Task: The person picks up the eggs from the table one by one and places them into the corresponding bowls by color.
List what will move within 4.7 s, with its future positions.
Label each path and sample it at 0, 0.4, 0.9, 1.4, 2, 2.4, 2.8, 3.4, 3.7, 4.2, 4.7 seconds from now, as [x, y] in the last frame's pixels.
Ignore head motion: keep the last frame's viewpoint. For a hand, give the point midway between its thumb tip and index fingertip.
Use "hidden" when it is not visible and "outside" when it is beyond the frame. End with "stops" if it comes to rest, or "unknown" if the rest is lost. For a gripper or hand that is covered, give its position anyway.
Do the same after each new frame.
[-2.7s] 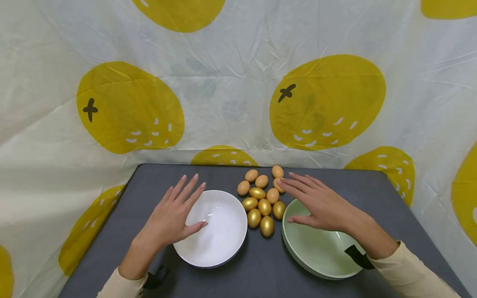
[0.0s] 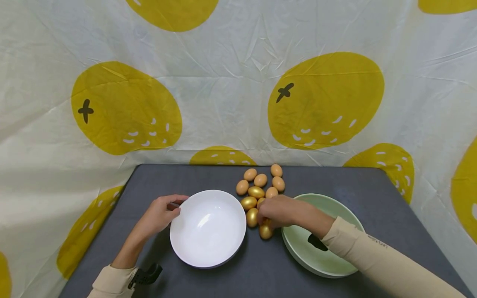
golden egg: [266, 229] [266, 232] [267, 234] [267, 232] [268, 226] [267, 221] [265, 218] [258, 216] [254, 215] [246, 214] [235, 217]
right hand: [274, 229] [272, 234] [274, 237] [276, 236] [276, 230] [272, 225] [269, 221] [262, 219] [258, 219] [250, 218] [239, 222]

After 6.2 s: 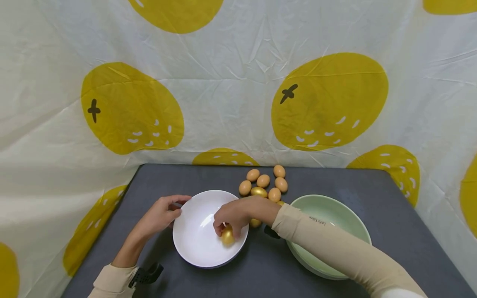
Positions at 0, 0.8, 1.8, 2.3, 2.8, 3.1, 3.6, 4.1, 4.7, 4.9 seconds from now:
golden egg: [228, 236] [219, 236] stops
golden egg: [256, 220] [256, 220] [256, 220] [256, 220] [256, 223] [259, 231] [260, 232] [262, 235] [261, 229] [262, 227]
right hand: [233, 239] [235, 227] [260, 216] [262, 219] [263, 223] [263, 231] [265, 233] [268, 237] [267, 233] [267, 231]

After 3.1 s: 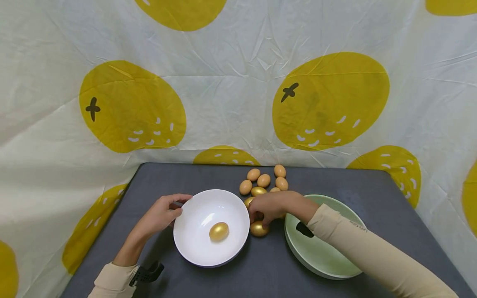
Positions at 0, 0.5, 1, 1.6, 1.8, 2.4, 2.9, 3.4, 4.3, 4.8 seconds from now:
golden egg: [259, 228] [261, 230] [262, 232] [262, 226] [263, 225] [264, 219] [261, 215] [251, 211] [237, 217] [230, 227]
right hand: [264, 229] [266, 231] [269, 235] [268, 231] [268, 229] [269, 223] [265, 220] [255, 217] [242, 222] [235, 232]

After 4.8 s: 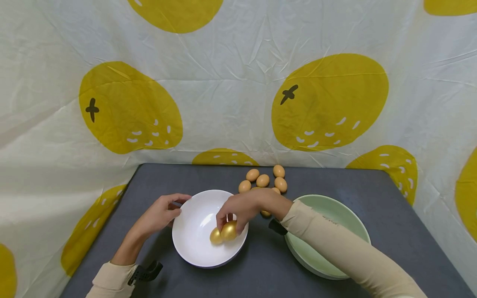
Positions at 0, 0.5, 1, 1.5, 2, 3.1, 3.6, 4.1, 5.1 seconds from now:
right hand: [234, 235] [234, 240] [234, 241] [235, 227] [243, 217] [255, 204] [256, 203] [256, 204] [255, 207]

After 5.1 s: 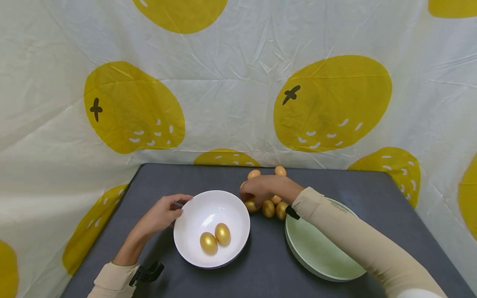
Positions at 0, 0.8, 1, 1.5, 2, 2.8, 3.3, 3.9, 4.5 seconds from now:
golden egg: [252, 205] [254, 197] [253, 197] [250, 199] [244, 205] [239, 217] [235, 225] [233, 233] [234, 236]
right hand: [257, 206] [259, 200] [257, 199] [255, 204] [249, 210] [243, 223] [240, 231] [240, 237] [240, 239]

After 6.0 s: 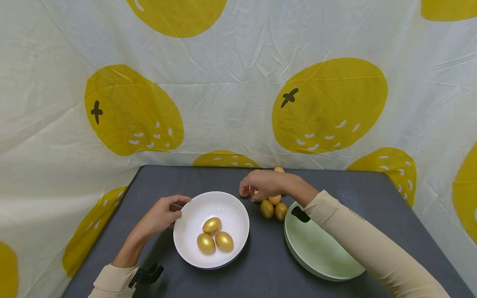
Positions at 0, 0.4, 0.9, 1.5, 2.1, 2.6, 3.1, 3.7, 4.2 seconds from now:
right hand: [252, 200] [258, 194] [259, 192] [263, 194] [265, 196] [263, 197] [263, 199] [262, 193] [261, 191]

